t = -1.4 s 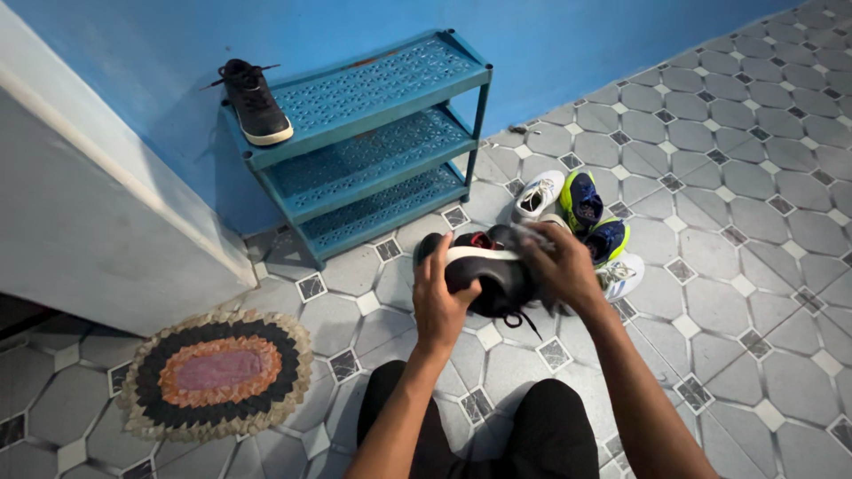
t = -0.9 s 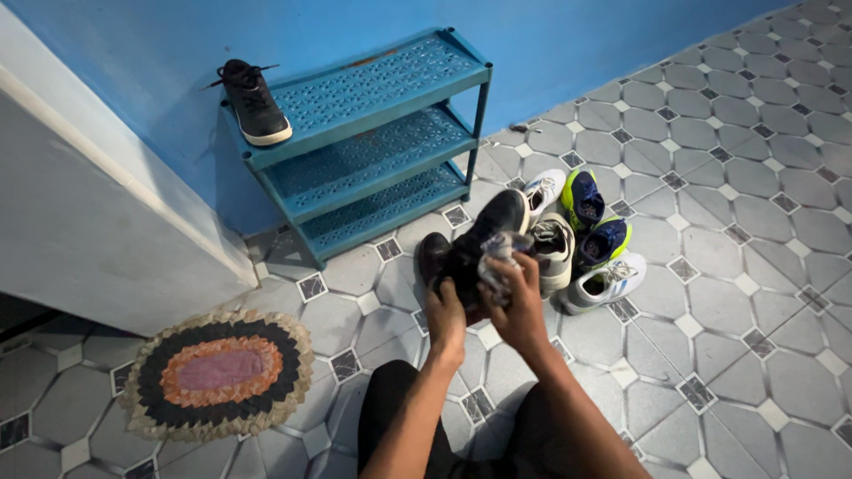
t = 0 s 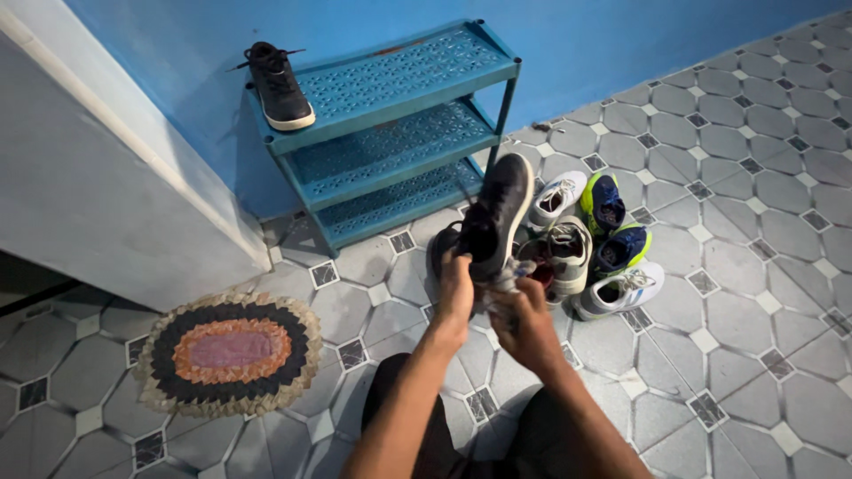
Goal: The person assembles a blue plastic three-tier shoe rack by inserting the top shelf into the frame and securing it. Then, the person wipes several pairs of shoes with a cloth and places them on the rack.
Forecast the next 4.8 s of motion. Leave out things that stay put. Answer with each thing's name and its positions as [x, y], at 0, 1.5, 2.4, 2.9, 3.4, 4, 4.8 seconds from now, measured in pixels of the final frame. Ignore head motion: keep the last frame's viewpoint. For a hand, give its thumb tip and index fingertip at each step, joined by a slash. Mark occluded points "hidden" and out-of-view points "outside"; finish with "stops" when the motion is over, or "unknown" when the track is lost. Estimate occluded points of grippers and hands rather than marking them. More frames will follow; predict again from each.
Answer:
black sneaker with white sole: [495, 216] [342, 98] [334, 80] [341, 84] [336, 73] [324, 87] [324, 87]
gray wiping cloth: [503, 289] [382, 180] [371, 157] [385, 161] [381, 170] [508, 254] [570, 311]
left hand: [464, 256]/[467, 244] [322, 133]/[295, 102] [325, 144]/[319, 115] [337, 130]/[322, 107] [332, 132]/[318, 108] [439, 219]/[436, 205] [530, 319]/[516, 280]
right hand: [495, 315]/[503, 291] [386, 128]/[370, 145] [358, 107]/[367, 142] [366, 112]/[371, 142] [354, 108]/[383, 139] [502, 219]/[503, 213] [583, 283]/[573, 286]

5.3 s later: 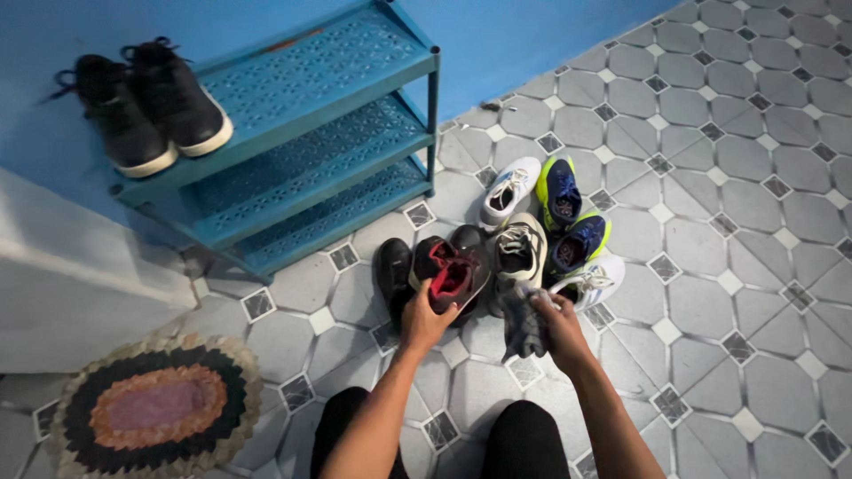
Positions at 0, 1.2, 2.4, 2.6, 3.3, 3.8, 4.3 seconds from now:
gray wiping cloth: [524, 322] [430, 316] [437, 334] [473, 321] [514, 293] [496, 286] [488, 291]
black high-top shoe with red lining: [459, 277] [430, 294] [440, 309] [434, 319] [442, 344] [435, 343] [439, 351]
left hand: [456, 305]/[431, 278] [413, 299]/[407, 286] [418, 307]/[423, 294] [412, 310]/[415, 290] [420, 341]/[418, 303] [421, 341]/[415, 301] [406, 353]/[429, 344]
right hand: [535, 298]/[539, 293] [430, 349]/[422, 314] [432, 365]/[439, 334] [457, 339]/[467, 309] [495, 319]/[501, 288] [498, 325]/[503, 297] [503, 323]/[494, 294]

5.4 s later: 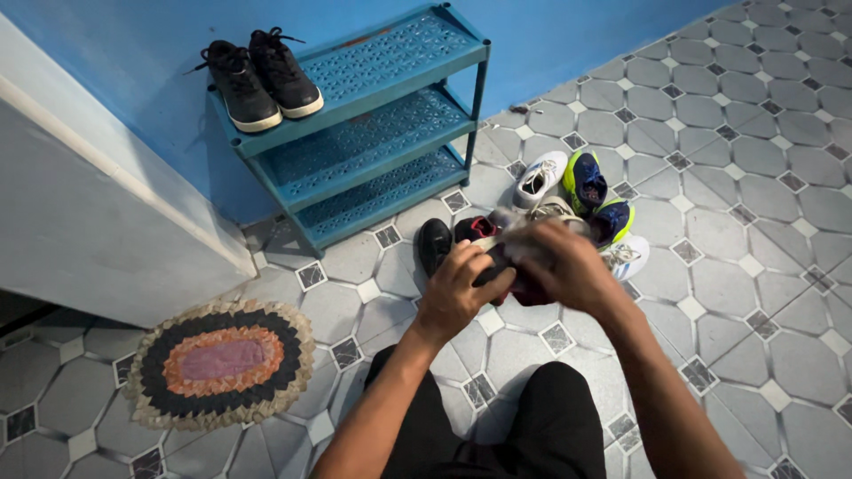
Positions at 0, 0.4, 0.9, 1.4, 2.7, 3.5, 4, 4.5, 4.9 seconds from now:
gray wiping cloth: [513, 237] [501, 247] [522, 256] [515, 262] [508, 266] [400, 155] [409, 149] [420, 139] [490, 240]
black high-top shoe with red lining: [516, 269] [515, 277] [468, 244] [483, 228] [416, 196] [366, 65] [345, 44] stops
left hand: [501, 285]/[511, 274] [501, 289]/[502, 271] [465, 255]/[466, 259] [466, 238]/[478, 241] [390, 201]/[395, 176] [367, 138]/[348, 97] [361, 136]/[345, 98] [360, 135]/[348, 96] [420, 191]/[421, 182]
right hand: [522, 255]/[512, 234] [521, 278]/[506, 256] [512, 271]/[527, 237] [504, 291]/[502, 281] [488, 238]/[504, 196] [394, 110]/[434, 103] [380, 102]/[403, 96] [391, 117]/[420, 82] [472, 212]/[492, 198]

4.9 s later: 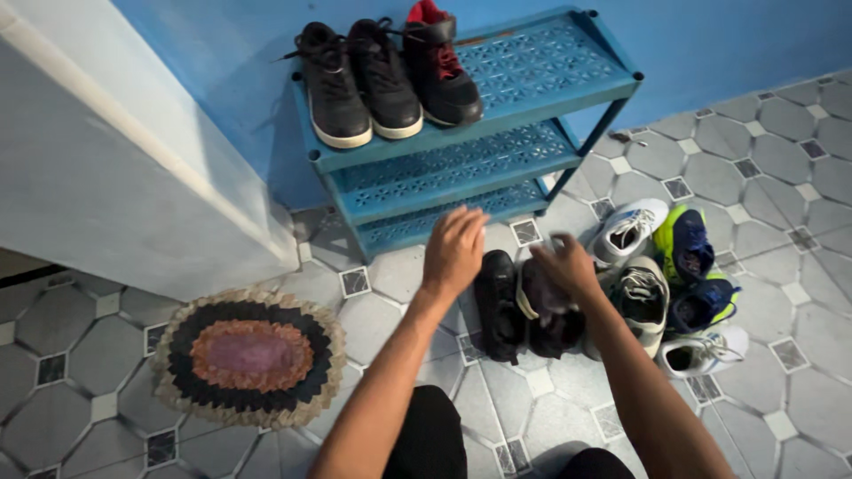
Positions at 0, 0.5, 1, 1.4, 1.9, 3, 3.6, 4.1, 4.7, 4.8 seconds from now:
gray wiping cloth: [547, 282] [547, 330] [608, 347] [676, 385] [646, 295] [673, 325] [652, 411] [698, 350] [661, 316] [656, 330]
black high-top shoe with red lining: [537, 293] [540, 283] [557, 268] [599, 294] [600, 306] [568, 276] [604, 310] [650, 299] [649, 289] [661, 303]
left hand: [482, 229]/[485, 218] [504, 302]/[503, 289] [520, 275]/[495, 259] [555, 259]/[559, 256] [616, 313]/[565, 260] [517, 261]/[509, 237] [536, 270]/[566, 257] [632, 301]/[637, 288] [618, 325]/[602, 290] [621, 332]/[605, 292]
right hand: [532, 248]/[557, 234] [529, 297]/[530, 299] [583, 306]/[579, 284] [663, 332]/[656, 308] [634, 321]/[659, 284] [632, 347]/[657, 326] [710, 346]/[681, 296] [614, 357]/[672, 351] [667, 346]/[675, 330] [647, 353]/[649, 336]

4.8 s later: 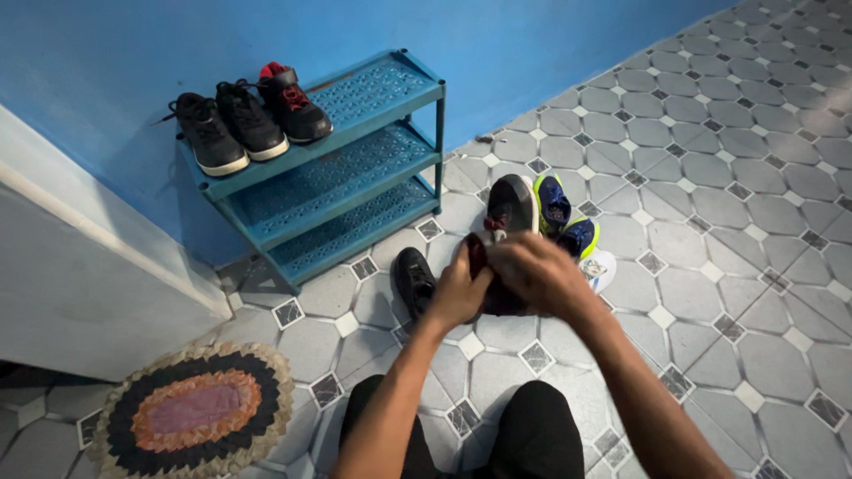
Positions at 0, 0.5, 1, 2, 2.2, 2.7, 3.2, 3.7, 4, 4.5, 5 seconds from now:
gray wiping cloth: [498, 243] [533, 204] [537, 197] [486, 291] [473, 276] [411, 199] [413, 182] [406, 189] [439, 234] [483, 356] [519, 346]
black high-top shoe with red lining: [509, 233] [512, 240] [480, 254] [410, 242] [402, 218] [348, 105] [331, 104] stops
all-black leather shoe: [413, 285] [413, 285] [413, 285] [413, 285] [413, 285] [413, 285] [413, 285] [413, 285] [413, 285] [420, 306] [422, 315]
left hand: [491, 263]/[477, 240] [490, 284]/[490, 248] [445, 274]/[463, 256] [389, 241]/[414, 210] [393, 206]/[410, 172] [357, 186]/[329, 140] [358, 186]/[332, 148] [357, 184]/[336, 149] [399, 245]/[390, 221] [448, 358]/[441, 341] [443, 356]/[444, 353]
right hand: [499, 263]/[494, 248] [529, 203]/[526, 194] [529, 197]/[526, 176] [452, 288]/[462, 225] [440, 269]/[458, 213] [386, 164]/[411, 135] [379, 154]/[387, 127] [374, 162]/[395, 132] [425, 202]/[433, 197] [460, 320]/[464, 310] [500, 312]/[503, 313]

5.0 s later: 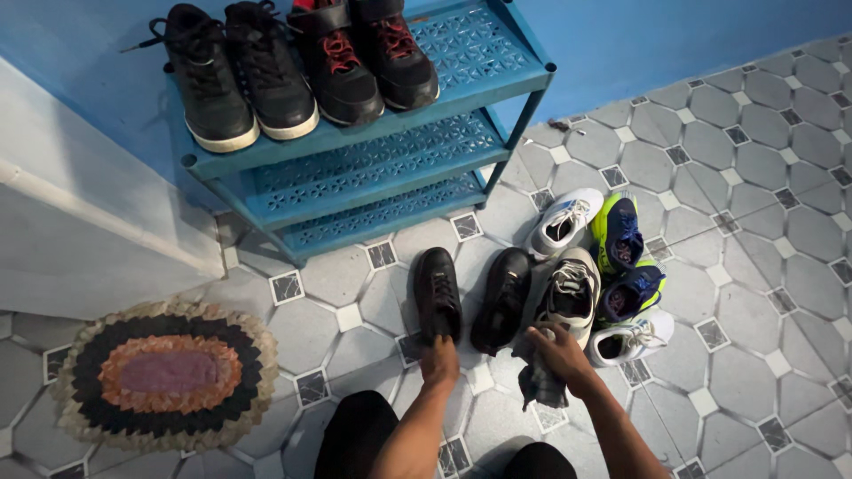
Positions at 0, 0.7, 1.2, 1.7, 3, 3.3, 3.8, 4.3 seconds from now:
gray wiping cloth: [542, 375] [518, 379] [502, 311] [540, 325] [593, 324] [570, 374] [618, 294] [606, 272]
all-black leather shoe: [437, 298] [458, 298] [506, 286] [577, 325] outside outside outside outside
left hand: [448, 347]/[449, 342] [455, 344]/[453, 332] [481, 318]/[474, 296] [511, 328]/[501, 319] [526, 358]/[501, 379] [525, 370]/[539, 374] [506, 324]/[514, 342] [538, 395]/[496, 420]
right hand: [531, 332]/[532, 330] [515, 332]/[519, 323] [496, 339]/[516, 299] [533, 348]/[552, 311] [578, 340]/[616, 322] [552, 381]/[595, 370] [605, 293]/[627, 274] [597, 272]/[602, 250]

